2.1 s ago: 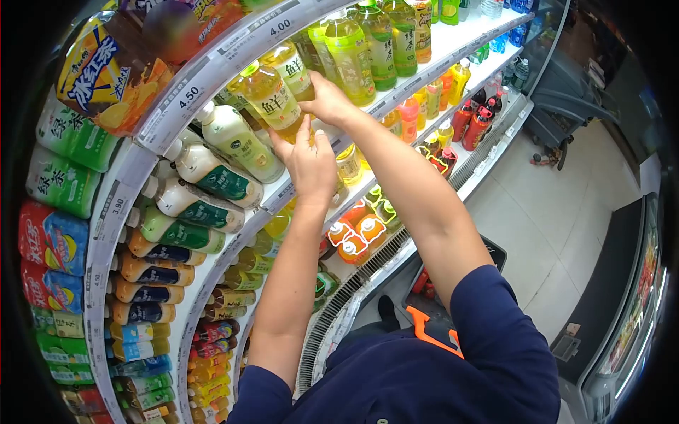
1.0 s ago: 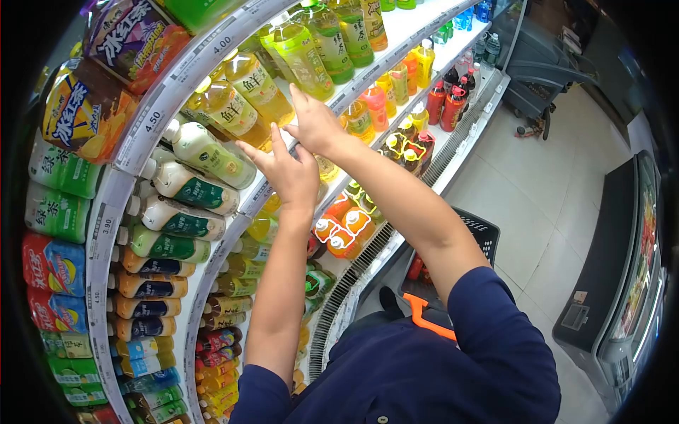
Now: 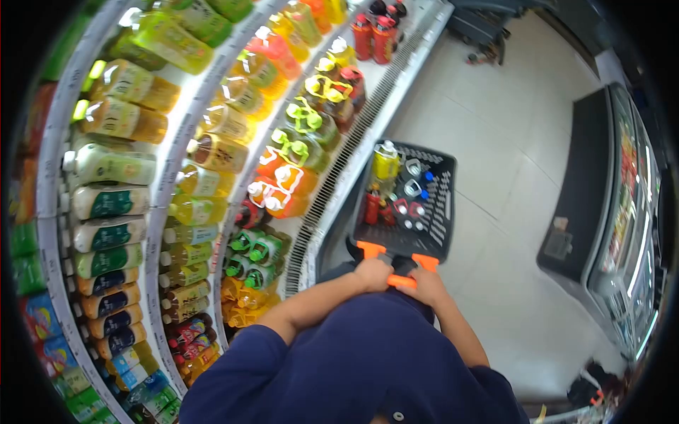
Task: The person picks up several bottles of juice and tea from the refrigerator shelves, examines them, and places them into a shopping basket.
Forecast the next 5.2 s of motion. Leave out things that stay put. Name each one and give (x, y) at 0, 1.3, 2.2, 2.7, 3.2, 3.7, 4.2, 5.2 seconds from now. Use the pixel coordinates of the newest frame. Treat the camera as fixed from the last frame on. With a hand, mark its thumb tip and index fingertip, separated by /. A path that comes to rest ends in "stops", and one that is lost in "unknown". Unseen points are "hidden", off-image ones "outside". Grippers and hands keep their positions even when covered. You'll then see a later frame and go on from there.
black shopping basket with orange handle: (405, 204) (413, 183) (437, 162) (446, 147) (448, 142) (447, 136) (455, 121) (451, 143)
red-label drink bottle with gold cap: (371, 206) (371, 206) (371, 206) (371, 206) (371, 206) (371, 206) (371, 206) (426, 101)
left hand: (386, 283)/(384, 277) (392, 245)/(388, 239) (407, 198)/(407, 197) (417, 179)/(415, 179) (423, 171)/(425, 167) (428, 162)/(430, 159) (441, 143)/(442, 141) (443, 103)/(437, 100)
right hand: (400, 289)/(409, 278) (401, 249)/(413, 247) (415, 213)/(431, 217) (428, 196)/(441, 200) (434, 183)/(448, 186) (441, 178)/(453, 180) (454, 159)/(465, 162) (425, 109)/(424, 104)

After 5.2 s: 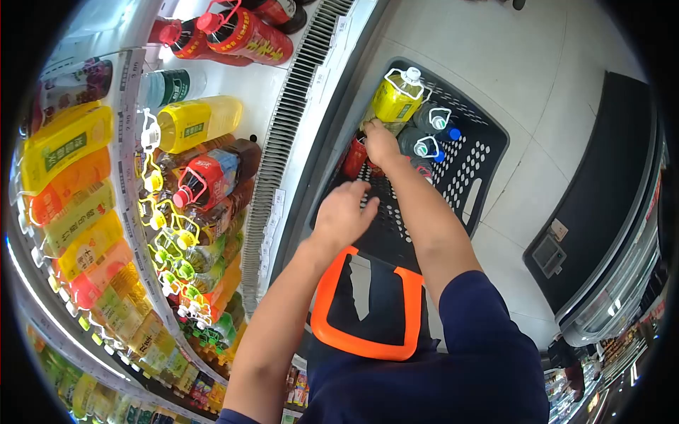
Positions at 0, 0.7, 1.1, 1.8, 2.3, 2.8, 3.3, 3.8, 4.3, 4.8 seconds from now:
red-label drink bottle with gold cap: (355, 156) (382, 185) (110, 235) hidden hidden hidden hidden hidden hidden hidden
red-label drink bottle with gold cap: (372, 159) (372, 159) (372, 159) (372, 159) (372, 159) (372, 159) (372, 159) (372, 159) (374, 170) (374, 230)
left hand: (376, 203)/(366, 187) (391, 239)/(370, 189) unknown
right hand: (367, 142)/(366, 127) (379, 241)/(373, 207) unknown

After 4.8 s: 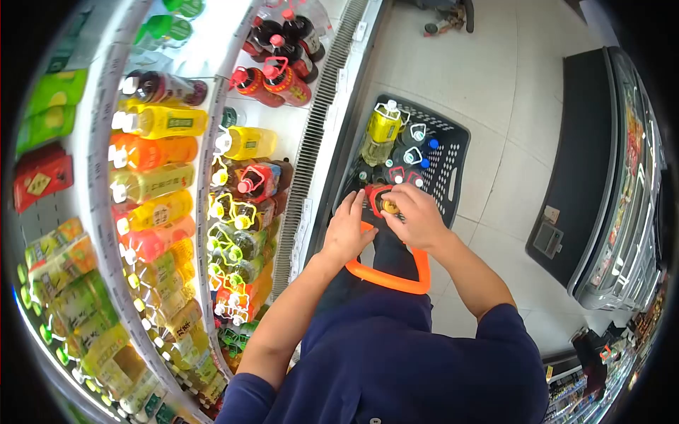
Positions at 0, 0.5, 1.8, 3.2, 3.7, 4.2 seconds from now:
black shopping basket with orange handle: (408, 164) (408, 164) (408, 164) (404, 193) (410, 188) (413, 168)
red-label drink bottle with gold cap: (382, 201) (256, 238) (35, 189) (44, 187) stops
left hand: (372, 228)/(361, 191) (283, 275)/(261, 230) (52, 187)/(45, 207) (379, 296)/(376, 269) (377, 273)/(372, 270) (386, 251)/(382, 247)
right hand: (386, 213)/(386, 197) (235, 230)/(243, 166) (56, 186)/(56, 171) (374, 266)/(373, 255) (395, 288)/(403, 276) (409, 263)/(418, 256)

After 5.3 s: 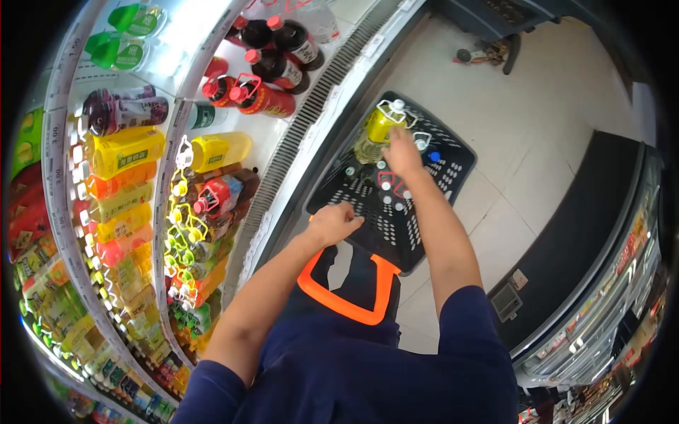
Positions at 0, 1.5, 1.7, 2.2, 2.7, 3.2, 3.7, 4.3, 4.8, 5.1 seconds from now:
large yellow bottle with white handle: (381, 128) (295, 201) (257, 190) (237, 150) (232, 126) (234, 132) (231, 156) (232, 162) stops
left hand: (361, 221)/(348, 221) (263, 210)/(299, 202) (225, 199)/(253, 188) (210, 158)/(231, 153) (217, 137)/(235, 133) (218, 147)/(234, 140) (232, 171)/(238, 172) (238, 186)/(225, 178) (242, 200)/(241, 195) (280, 196)/(283, 194)
right hand: (384, 149)/(393, 127) (271, 287)/(279, 299) (229, 258)/(231, 259) (213, 192)/(215, 186) (194, 170)/(202, 157) (195, 166)/(197, 160) (191, 193)/(193, 189) (201, 216)/(202, 211) (313, 207)/(311, 194) (391, 179)/(395, 169)

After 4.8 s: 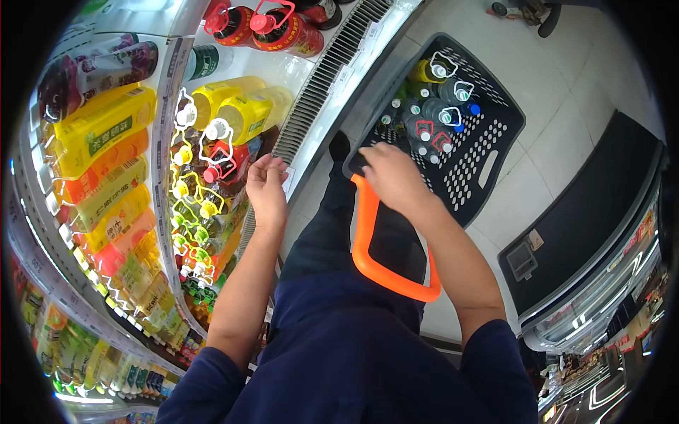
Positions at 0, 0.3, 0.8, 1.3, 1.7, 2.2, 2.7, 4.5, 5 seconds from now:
large yellow bottle with white handle: (428, 71) (428, 71) (428, 70) (425, 75) (431, 84) (435, 166) (316, 117) (262, 93) (261, 67)
left hand: (270, 162)/(266, 155) (324, 156)/(326, 152) (397, 137)/(395, 131) (395, 153)/(392, 145) (394, 177)/(391, 164) (412, 207)/(397, 164) (322, 152)/(274, 97) (244, 98)/(234, 98) (265, 200)/(265, 195)
right hand: (368, 169)/(365, 152) (446, 136)/(449, 124) (441, 68)/(450, 67) (431, 79)/(439, 83) (459, 88)/(462, 102) (541, 182)/(541, 218) (270, 136)/(287, 137) (215, 92)/(224, 66) (373, 197)/(369, 174)

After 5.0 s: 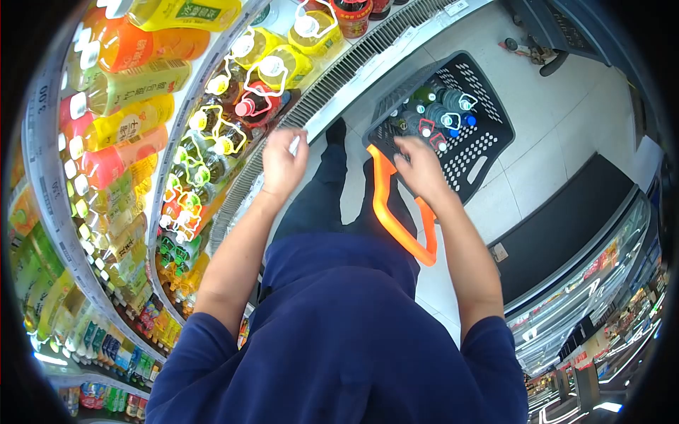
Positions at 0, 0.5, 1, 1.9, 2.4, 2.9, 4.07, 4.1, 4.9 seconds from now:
black shopping basket with orange handle: (440, 125) (442, 138) (442, 143) (441, 145) (438, 146) (439, 144) (462, 135) (461, 133) (471, 128)
left hand: (304, 139)/(304, 135) (395, 205)/(390, 188) (409, 218)/(399, 215) (402, 219)/(393, 218) (410, 244)/(399, 235) (410, 243)/(399, 233) (440, 214)/(429, 206) (439, 214)/(430, 204) (450, 194)/(445, 188)
right hand: (398, 157)/(397, 139) (412, 220)/(414, 207) (403, 251)/(408, 240) (400, 247)/(414, 249) (402, 244)/(414, 245) (403, 244)/(415, 247) (435, 233)/(441, 225) (436, 234)/(442, 225) (450, 224)/(454, 216)

